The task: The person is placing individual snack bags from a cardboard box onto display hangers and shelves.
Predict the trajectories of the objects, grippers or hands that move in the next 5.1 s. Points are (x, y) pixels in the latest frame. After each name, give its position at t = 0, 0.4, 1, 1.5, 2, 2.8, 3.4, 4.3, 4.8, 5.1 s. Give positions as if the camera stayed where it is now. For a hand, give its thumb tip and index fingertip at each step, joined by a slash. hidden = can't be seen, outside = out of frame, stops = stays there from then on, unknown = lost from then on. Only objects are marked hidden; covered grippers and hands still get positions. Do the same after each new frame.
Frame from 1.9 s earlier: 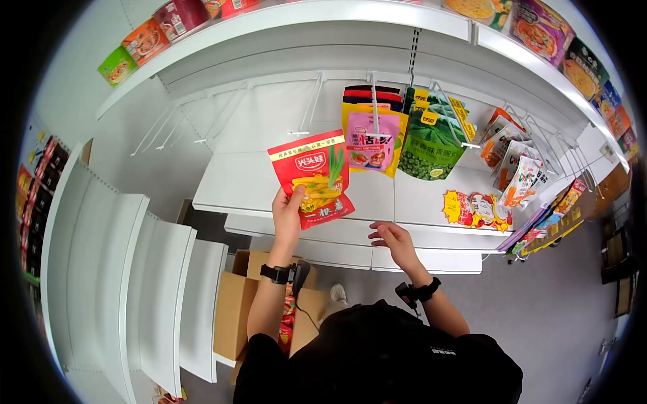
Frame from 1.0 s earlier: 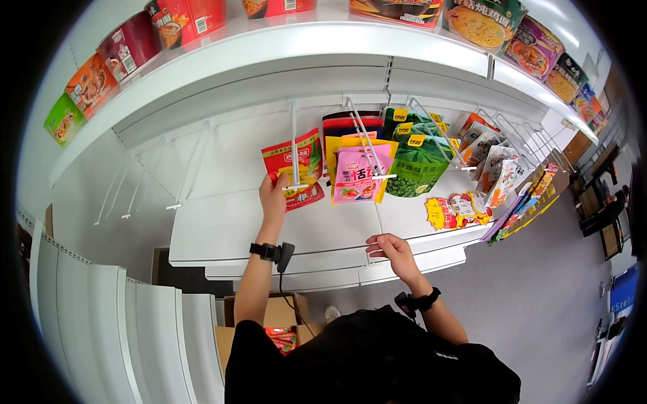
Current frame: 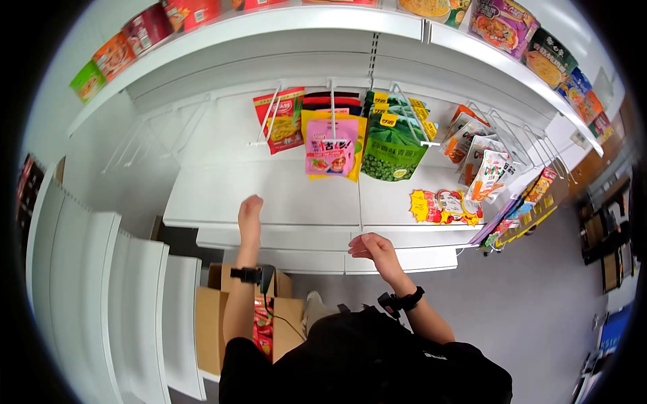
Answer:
red snack bag with yellow sticks: hidden hidden hidden hidden (245, 303) (236, 301) (226, 334) (268, 231) (268, 178) (268, 172)
left hand: (258, 201)/(256, 196) (257, 334)/(259, 330) outside (211, 400)/(216, 397) (224, 389)/(230, 388) (226, 382)/(232, 380) (231, 369)/(230, 364) (270, 260)/(267, 249) (266, 207)/(264, 199) (265, 201)/(263, 193)
right hand: (366, 236)/(355, 243) (361, 277)/(352, 286) (263, 333)/(264, 338) (255, 319)/(260, 320) (249, 302)/(252, 303) (243, 300)/(248, 302) (240, 326)/(246, 324) (289, 208)/(292, 215) (291, 150)/(292, 158) (291, 145)/(288, 150)

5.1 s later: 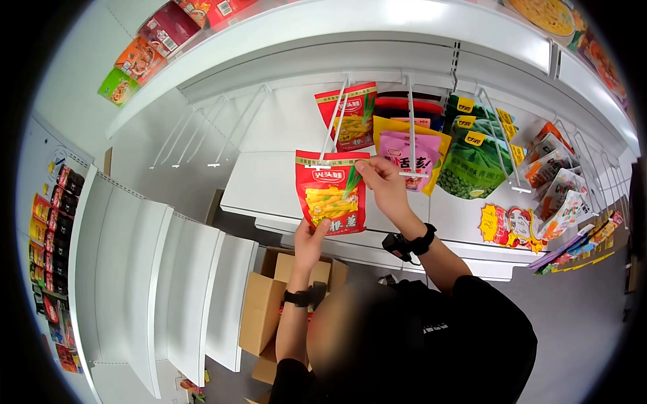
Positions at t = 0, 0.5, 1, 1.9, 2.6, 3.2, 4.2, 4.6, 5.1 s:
red snack bag with yellow sticks: (332, 192) (338, 174) (346, 137) (349, 122) stops
red snack bag with yellow sticks: hidden hidden hidden hidden hidden hidden (296, 298) (262, 309) (252, 328)
left hand: (327, 220)/(325, 208) (334, 199)/(334, 191) (342, 153)/(343, 149) (298, 234)/(294, 228) (281, 363)/(286, 361) (273, 366)/(279, 363) (283, 361)/(291, 361) (273, 353)/(277, 349) (284, 323)/(263, 305)
right hand: (360, 165)/(356, 169) (378, 181)/(374, 170) (401, 209)/(395, 206) (354, 264)/(350, 264) (286, 323)/(287, 326) (298, 298)/(303, 299) (312, 302)/(314, 305) (291, 298)/(294, 301) (296, 294)/(300, 299)

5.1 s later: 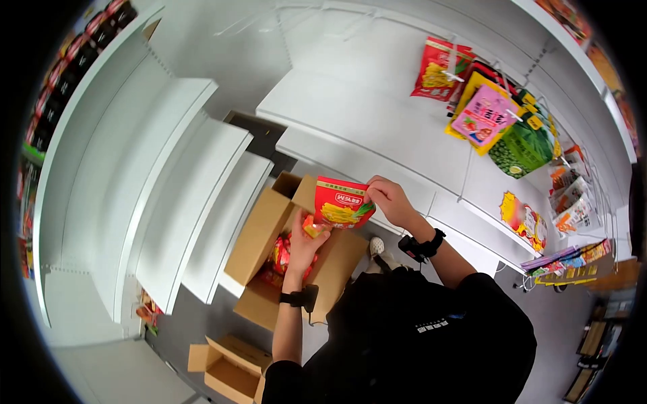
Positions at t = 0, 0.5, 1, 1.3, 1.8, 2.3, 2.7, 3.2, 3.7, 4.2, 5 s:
red snack bag with yellow sticks: (342, 204) (429, 142) (446, 107) (447, 104) (446, 98) (449, 95) (433, 90) (436, 78) stops
left hand: (327, 233)/(302, 210) (409, 163)/(407, 152) (411, 120)/(412, 119) (412, 120)/(413, 118) (414, 104)/(414, 110) (412, 102)/(412, 110) (415, 91)/(415, 94) (421, 77)/(420, 80) (390, 105)/(386, 105) (295, 264)/(298, 264) (293, 279)/(295, 279)
right hand: (371, 192)/(370, 200) (458, 129)/(453, 136) (471, 94)/(465, 94) (474, 95)/(469, 95) (471, 91)/(465, 90) (470, 90)/(467, 83) (476, 123)/(473, 111) (477, 126)/(473, 120) (461, 130)/(456, 126) (376, 181)/(369, 186) (325, 212)/(322, 217)

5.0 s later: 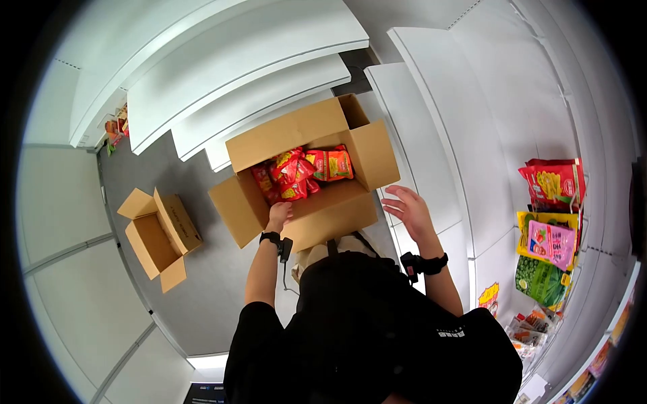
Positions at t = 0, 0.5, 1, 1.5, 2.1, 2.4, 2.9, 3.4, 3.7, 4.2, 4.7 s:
red snack bag with yellow sticks: hidden (288, 173) (286, 172) (310, 183) (416, 230) (477, 225) (532, 212) (540, 209) (541, 207) (560, 196) (548, 180)
left hand: (290, 202)/(291, 203) (295, 186)/(292, 183) (289, 173)/(280, 169) (300, 176)/(303, 179) (383, 220)/(385, 204) (459, 241)/(461, 224) (512, 221)/(513, 210) (515, 205)/(515, 198) (513, 201)/(513, 193) (506, 198)/(504, 188) (476, 199)/(474, 190)
right hand: (401, 190)/(391, 189) (390, 189)/(382, 191) (402, 218)/(395, 219) (373, 229)/(370, 222) (445, 232)/(437, 224) (505, 236)/(499, 227) (551, 228)/(549, 217) (558, 226)/(553, 219) (558, 224)/(553, 218) (565, 206)/(560, 199) (537, 193)/(536, 189)

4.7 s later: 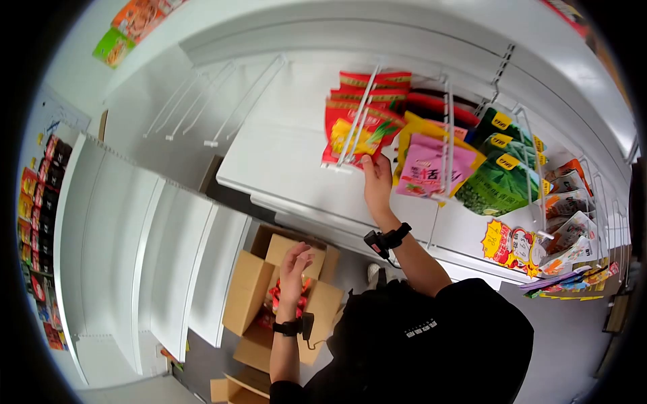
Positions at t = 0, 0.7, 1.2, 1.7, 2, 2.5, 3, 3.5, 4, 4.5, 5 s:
red snack bag with yellow sticks: hidden hidden hidden hidden (274, 300) (261, 309) (240, 329) (245, 336) (289, 273) (312, 297) (316, 252)
left hand: (303, 255)/(305, 244) (268, 340)/(273, 338) (287, 328)/(286, 326) (287, 298)/(278, 297) (276, 296)/(270, 298) (254, 311)/(255, 309) (232, 331)/(233, 322) (234, 330)/(230, 318) (277, 292)/(281, 287) (292, 276)/(298, 273) (313, 273)/(310, 257)
right hand: (365, 159)/(370, 151) (317, 270)/(318, 270) (317, 290)/(315, 295) (328, 282)/(329, 289) (332, 281)/(333, 288) (285, 311)/(286, 298) (260, 326)/(256, 315) (261, 321)/(258, 318) (318, 264)/(315, 255) (318, 281)/(318, 270) (337, 229)/(332, 226)

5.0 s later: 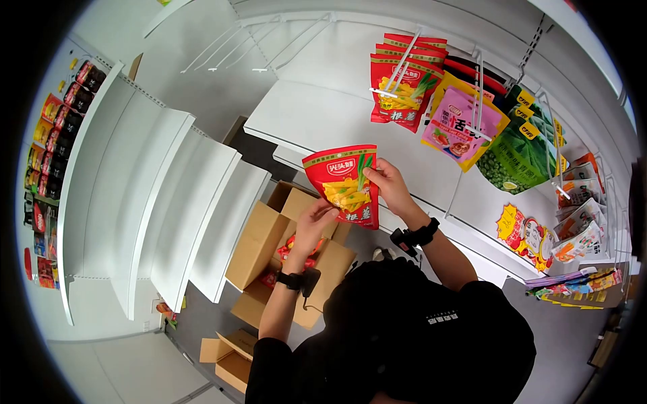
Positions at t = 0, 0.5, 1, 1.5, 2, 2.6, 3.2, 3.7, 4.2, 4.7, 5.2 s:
red snack bag with yellow sticks: (345, 187) (358, 176) (378, 150) (388, 134) (394, 110) (394, 98) (399, 110) stops
left hand: (336, 213)/(334, 198) (335, 191)/(342, 187) (341, 165)/(353, 165) (356, 152)/(363, 153) (347, 159)/(348, 158) (306, 216)/(309, 214) (264, 292)/(268, 289) (269, 306)/(274, 305) (297, 284)/(298, 284) (302, 264)/(296, 256) (278, 257)/(276, 260)
right hand: (367, 170)/(362, 167) (385, 157)/(380, 156) (416, 127)/(407, 126) (424, 115)/(416, 115) (429, 98)/(420, 98) (411, 124)/(408, 121) (340, 203)/(340, 206) (306, 239)/(306, 244) (318, 239)/(314, 248) (330, 244)/(327, 254) (331, 247)/(328, 256)

